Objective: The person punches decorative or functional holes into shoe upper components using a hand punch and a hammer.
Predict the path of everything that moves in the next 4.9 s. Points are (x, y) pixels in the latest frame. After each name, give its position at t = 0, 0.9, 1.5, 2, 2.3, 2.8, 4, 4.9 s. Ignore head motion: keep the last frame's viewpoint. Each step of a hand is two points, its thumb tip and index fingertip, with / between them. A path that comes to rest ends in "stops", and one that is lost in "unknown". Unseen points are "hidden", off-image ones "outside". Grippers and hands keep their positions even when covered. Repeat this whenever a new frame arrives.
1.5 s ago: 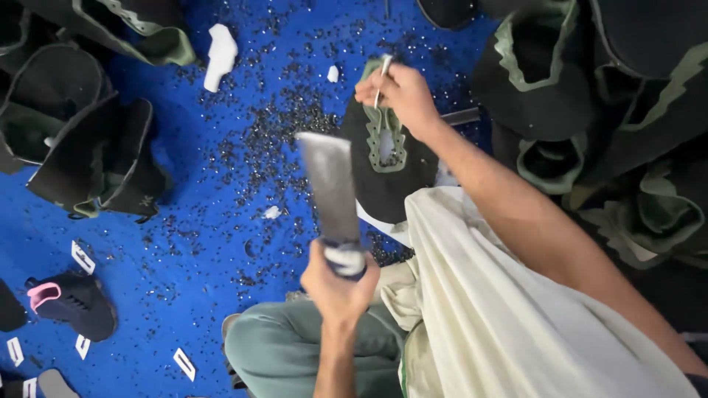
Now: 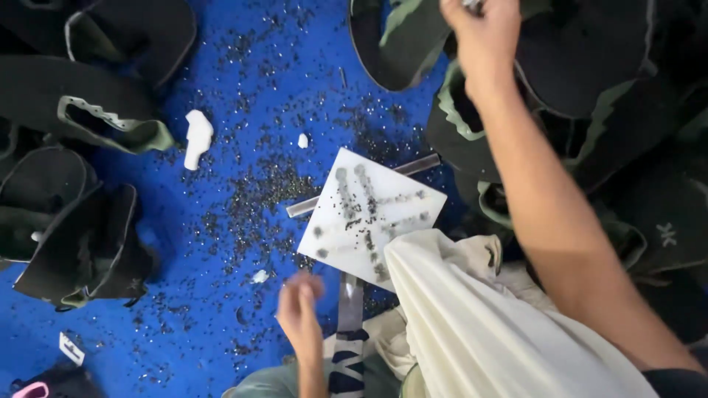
metal hole punch: (473, 6) (376, 132) (379, 161) (380, 180) (361, 199) (357, 218) (359, 164) (346, 192)
flat metal bar hammer with wrapped handle: (350, 337) (350, 337) (350, 337) (339, 342) (348, 347) outside (294, 294) (321, 262)
black shoe upper with green trim: hidden (309, 168) (348, 211) (346, 217) stops
left hand: (304, 279)/(306, 271) (284, 184)/(276, 171) (355, 275)/(362, 239) (374, 337)/(351, 306) (368, 379)/(331, 339) outside/(298, 358) (353, 319)/(327, 315) (358, 295)/(332, 283)
right hand: (454, 5)/(468, 15) (360, 160)/(351, 122) (403, 239)/(379, 215) (378, 196)/(367, 189) (356, 208)/(356, 211) (356, 220)/(344, 215) (355, 170)/(352, 176) (345, 188)/(339, 188)

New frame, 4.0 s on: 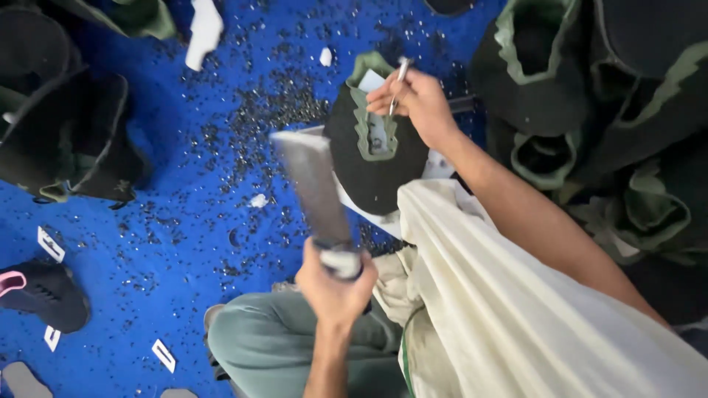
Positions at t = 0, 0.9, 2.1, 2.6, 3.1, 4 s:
metal hole punch: (398, 85) (377, 115) (363, 128) (360, 117) (364, 91) (366, 105)
flat metal bar hammer with wrapped handle: (322, 216) (356, 185) (277, 391) (281, 253) (300, 220) (343, 193)
left hand: (368, 253)/(340, 244) (375, 229)/(349, 212) (340, 331)/(295, 336) (345, 274)/(312, 268) (348, 253)/(314, 244) (364, 225)/(342, 213)
right hand: (392, 90)/(386, 98) (377, 110)/(370, 108) (356, 140)/(352, 142) (354, 116)/(351, 121) (357, 101)/(350, 106) (355, 104)/(352, 99)

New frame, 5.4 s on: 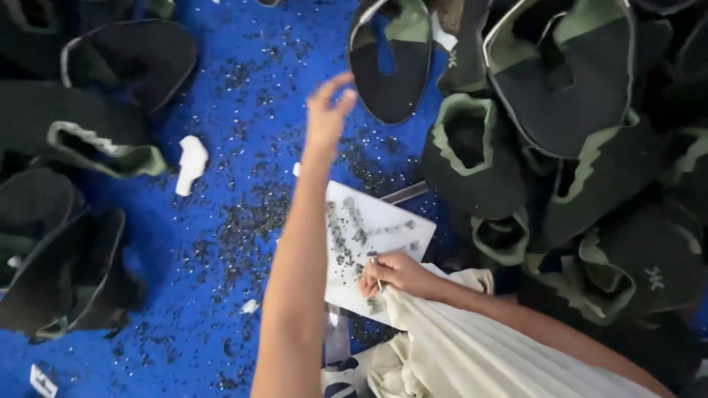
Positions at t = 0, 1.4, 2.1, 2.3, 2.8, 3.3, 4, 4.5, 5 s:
metal hole punch: (376, 273) hidden (378, 258) (354, 243) (342, 250) (343, 250) (344, 251) (340, 241) (335, 232)
flat metal bar hammer with wrapped handle: (337, 359) (337, 359) (337, 359) (342, 389) outside (354, 313) (348, 315) (349, 294) outside
black shoe upper with green trim: (389, 57) (308, 245) (310, 306) stops
left hand: (336, 86)/(333, 73) (294, 276)/(308, 255) (363, 360)/(349, 332) outside/(316, 379) outside (361, 369)/(339, 363) (358, 371)/(333, 359) (355, 363)/(331, 355) (338, 381)/(311, 378)
right hand: (368, 261)/(368, 280) (344, 199)/(317, 193) (377, 258)/(365, 252) (352, 254)/(343, 250) (341, 259)/(341, 261) (347, 264)/(335, 264) (341, 250)/(339, 256) (345, 247)/(329, 245) (335, 235)/(328, 235)

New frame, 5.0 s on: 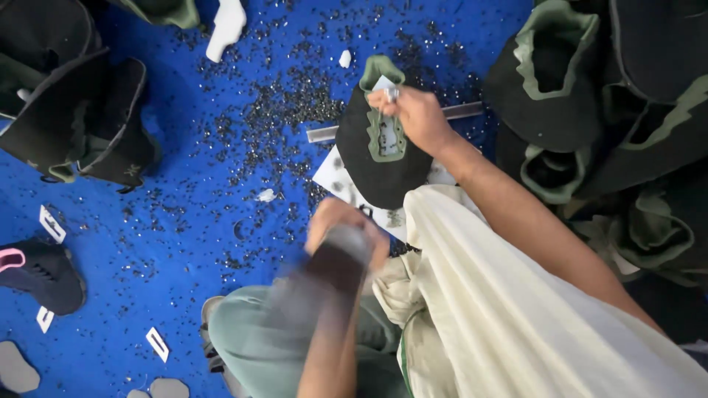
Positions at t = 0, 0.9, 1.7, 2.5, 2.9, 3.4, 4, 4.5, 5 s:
metal hole punch: (392, 96) (439, 43) (381, 107) (373, 99) (385, 78) (393, 56) (441, 45) (437, 57) (596, 30)
flat metal bar hammer with wrapped handle: (330, 271) (334, 201) (341, 209) (303, 342) (280, 207) (327, 187) (336, 243) (334, 267) (334, 267)
black shoe upper with green trim: (384, 138) (384, 138) (384, 138) (384, 138) (384, 138) (384, 138) (384, 138) (395, 84) hidden
black shoe upper with green trim: (544, 80) (544, 80) (544, 80) (544, 80) (544, 80) (544, 80) (544, 80) (544, 80) (579, 38)
left hand: (377, 230)/(350, 220) (365, 242)/(345, 232) (366, 243)/(343, 238) (359, 271)/(330, 262) (355, 250)/(324, 243) (359, 229)/(336, 223) (358, 276)/(331, 259) (351, 93)/(332, 87) (272, 44)/outside
right hand: (390, 99)/(382, 98) (429, 51)/(420, 61) (375, 110)/(370, 114) (370, 101)/(365, 105) (378, 76)/(371, 81) (383, 60)/(377, 72) (435, 53)/(423, 56) (422, 57)/(422, 45) (574, 42)/(588, 31)

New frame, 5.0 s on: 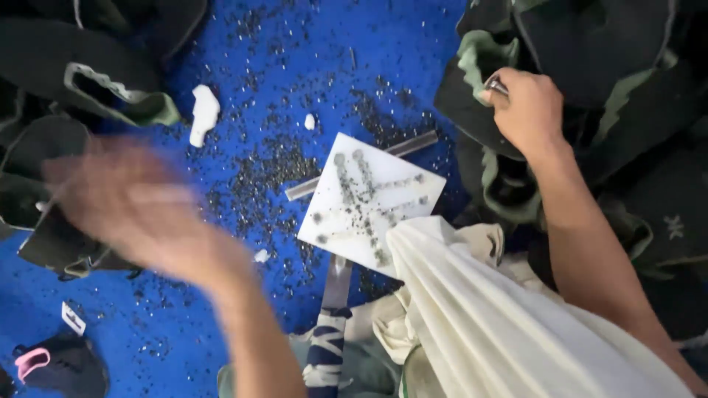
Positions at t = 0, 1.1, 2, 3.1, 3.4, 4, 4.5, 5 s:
metal hole punch: (497, 85) hidden (407, 161) (371, 185) (373, 195) (384, 152) (372, 202) (369, 181)
flat metal bar hammer with wrapped handle: (330, 329) (330, 329) (330, 329) (347, 331) (337, 351) (349, 282) (354, 259) (331, 358)
black shoe upper with green trim: (485, 94) (321, 156) (345, 204) (356, 201) stops
left hand: (201, 191)/(154, 165) (299, 187)/(304, 163) (324, 225)/(293, 211) (360, 355)/(326, 314) (361, 370)/(318, 331) (375, 309)/(356, 304) (374, 295)/(348, 284) (367, 290)/(344, 289)
right hand: (483, 98)/(491, 87) (352, 156)/(334, 134) (401, 165)/(397, 154) (368, 196)/(369, 198) (370, 199)/(354, 195) (376, 161)/(371, 169) (374, 196)/(359, 194) (369, 182)/(359, 183)

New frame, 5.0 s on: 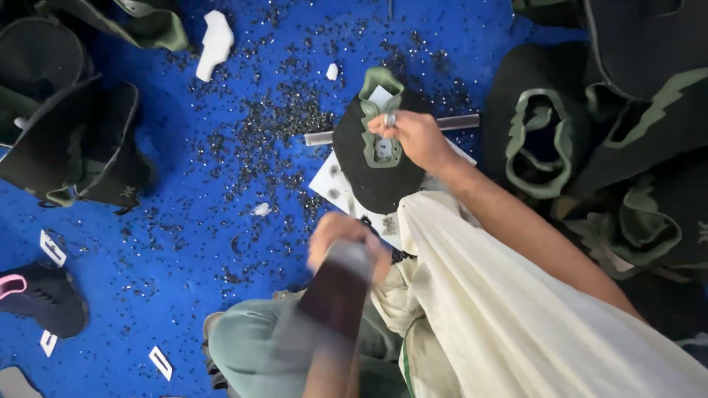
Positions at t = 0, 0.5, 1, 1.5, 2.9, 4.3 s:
metal hole punch: (389, 122) (400, 82) (394, 79) (416, 63) (374, 111) (364, 69)
flat metal bar hammer with wrapped handle: (332, 298) (307, 345) (299, 231) (349, 205) (334, 213) (277, 351)
left hand: (376, 236)/(352, 231) (370, 267)/(346, 254) (363, 262)/(340, 275) (369, 237)/(347, 225) (361, 243)/(339, 237) (363, 277)/(321, 283)
right hand: (389, 123)/(378, 122) (392, 91)/(391, 97) (391, 70)/(384, 80) (411, 61)/(400, 64) (366, 109)/(357, 110) (363, 78)/(358, 81)

